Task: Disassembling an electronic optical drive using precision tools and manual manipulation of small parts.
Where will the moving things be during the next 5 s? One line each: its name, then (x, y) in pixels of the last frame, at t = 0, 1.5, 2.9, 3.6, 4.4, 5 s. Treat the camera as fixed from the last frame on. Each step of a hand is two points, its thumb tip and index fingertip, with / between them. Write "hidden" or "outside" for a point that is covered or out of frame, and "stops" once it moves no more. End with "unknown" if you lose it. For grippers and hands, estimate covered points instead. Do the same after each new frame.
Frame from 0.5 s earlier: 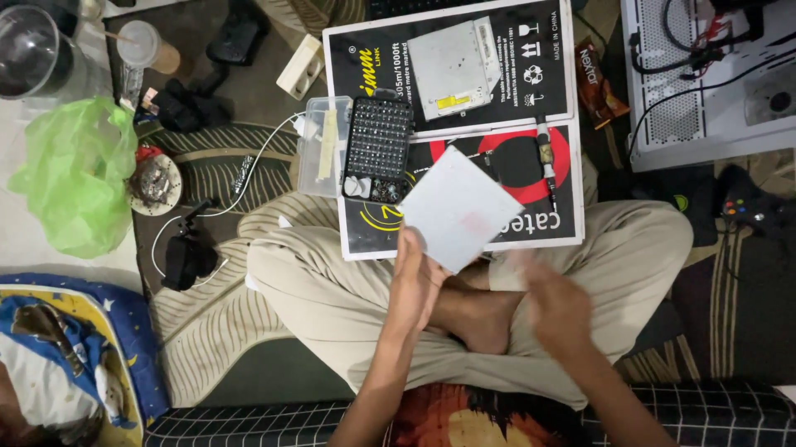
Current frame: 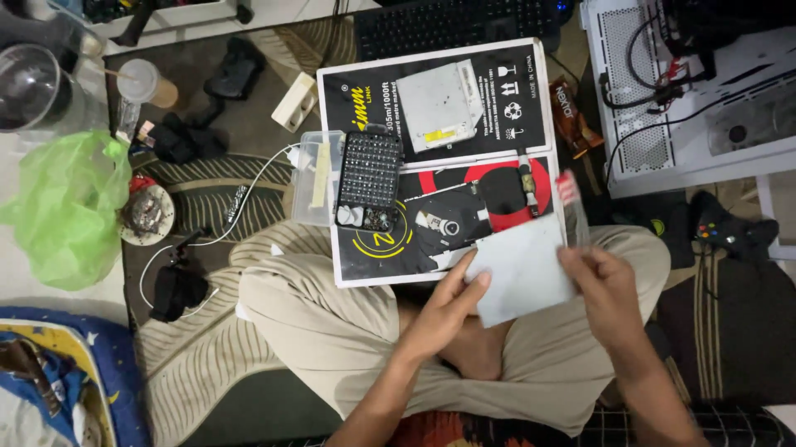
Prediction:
grey metal drive cover plate: (522, 268) (526, 94) (512, 118) stops
slim optical drive with yellow label: hidden (445, 229) (459, 269) (468, 275) (436, 237) (441, 239)
clear toothbrush with red bristles: (577, 226) (559, 82) (586, 241) (543, 251) (443, 316) (519, 328)
left hand: (480, 280)/(475, 253) (434, 245)/(443, 201) (389, 261)/(447, 236) (404, 269)/(457, 247) (390, 248)/(433, 226) (374, 233)/(454, 205)
right hand: (567, 254)/(563, 260) (562, 103)/(551, 115) (586, 284)/(597, 255) (559, 294)/(560, 265) (459, 355)/(462, 333) (520, 369)/(519, 363)

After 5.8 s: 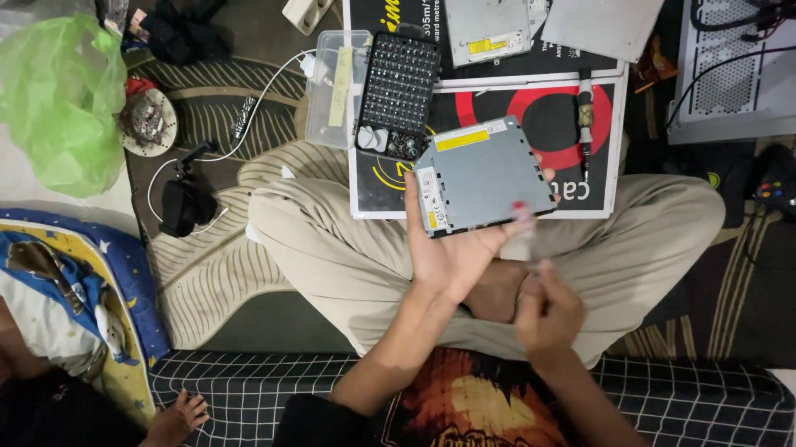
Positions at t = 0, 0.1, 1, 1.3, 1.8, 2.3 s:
slim optical drive with yellow label: (483, 178) (488, 177) (485, 193) (484, 192) (472, 197) (466, 197)
clear toothbrush with red bristles: (530, 243) (481, 259) (520, 229) (514, 220) (516, 199) (511, 202)
left hand: (409, 166)/(471, 151) (409, 160)/(485, 150) (411, 180)/(473, 155) (413, 181)/(477, 162) (408, 184)/(458, 149) (404, 185)/(450, 146)
right hand: (531, 281)/(538, 258) (498, 290)/(501, 269) (528, 252)/(512, 206) (516, 244)/(512, 210) (513, 239)/(516, 222) (513, 240)/(517, 229)

